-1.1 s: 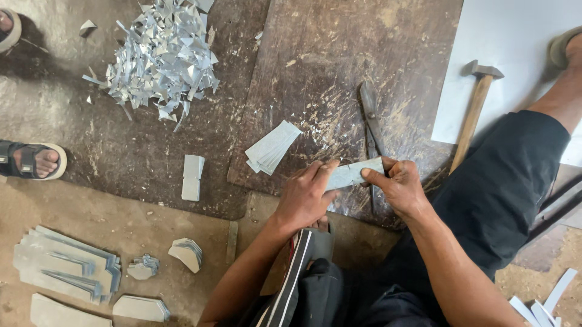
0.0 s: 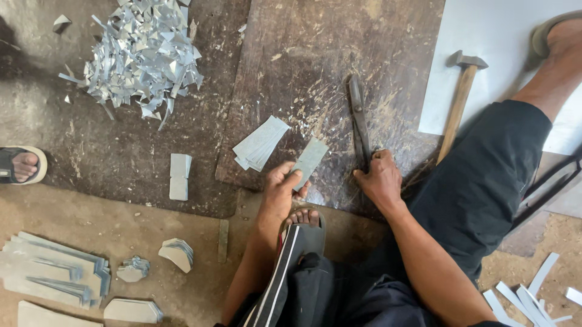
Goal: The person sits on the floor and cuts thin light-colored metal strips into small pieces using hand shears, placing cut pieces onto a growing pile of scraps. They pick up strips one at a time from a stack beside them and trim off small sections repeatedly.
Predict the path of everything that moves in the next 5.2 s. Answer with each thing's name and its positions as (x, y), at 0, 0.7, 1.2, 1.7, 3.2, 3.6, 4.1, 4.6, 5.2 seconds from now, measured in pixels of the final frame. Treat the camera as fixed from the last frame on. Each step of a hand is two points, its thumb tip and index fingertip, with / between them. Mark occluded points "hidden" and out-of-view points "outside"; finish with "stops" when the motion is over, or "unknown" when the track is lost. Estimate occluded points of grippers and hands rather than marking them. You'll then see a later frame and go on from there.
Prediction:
light gray rectangular metal strip: (307, 163) (275, 112) (291, 103) (294, 100) (282, 102) (279, 113) (255, 110) (305, 128) (312, 170)
dark long-handled metal shears: (361, 133) (364, 136) (323, 154) (320, 147) (310, 150) (308, 157) (330, 166) (347, 131) (347, 131)
left hand: (300, 171)/(306, 170) (266, 123)/(273, 121) (281, 110)/(288, 110) (284, 108)/(290, 110) (279, 116)/(284, 115) (276, 126)/(280, 127) (258, 121)/(260, 120) (305, 135)/(307, 131) (300, 162)/(303, 158)
right hand: (354, 169)/(371, 163) (344, 170)/(351, 183) (334, 187)/(330, 176) (327, 176)/(323, 162) (314, 173)/(315, 171) (313, 179)/(311, 172) (335, 185)/(325, 180) (314, 153)/(317, 142) (334, 172)/(333, 168)

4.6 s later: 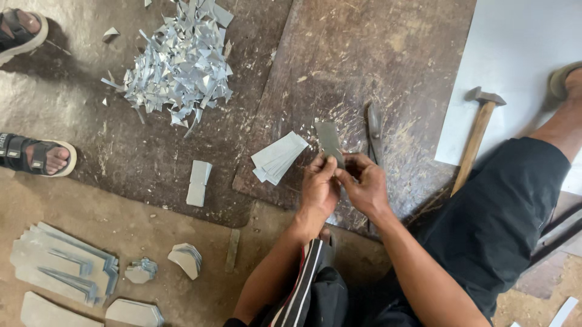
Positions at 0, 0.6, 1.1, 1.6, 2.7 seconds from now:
light gray rectangular metal strip: (331, 148) (334, 189) (340, 184) (326, 173) (297, 116)
dark long-handled metal shears: (375, 151) (375, 151) (375, 151) (375, 151) (344, 181)
left hand: (331, 155)/(333, 152) (323, 180)/(327, 177) (326, 180)/(327, 175) (314, 171)/(313, 168) (285, 121)/(285, 118)
right hand: (338, 173)/(342, 162) (356, 193)/(355, 189) (363, 185)/(360, 171) (365, 178)/(393, 187) (357, 211)/(352, 205)

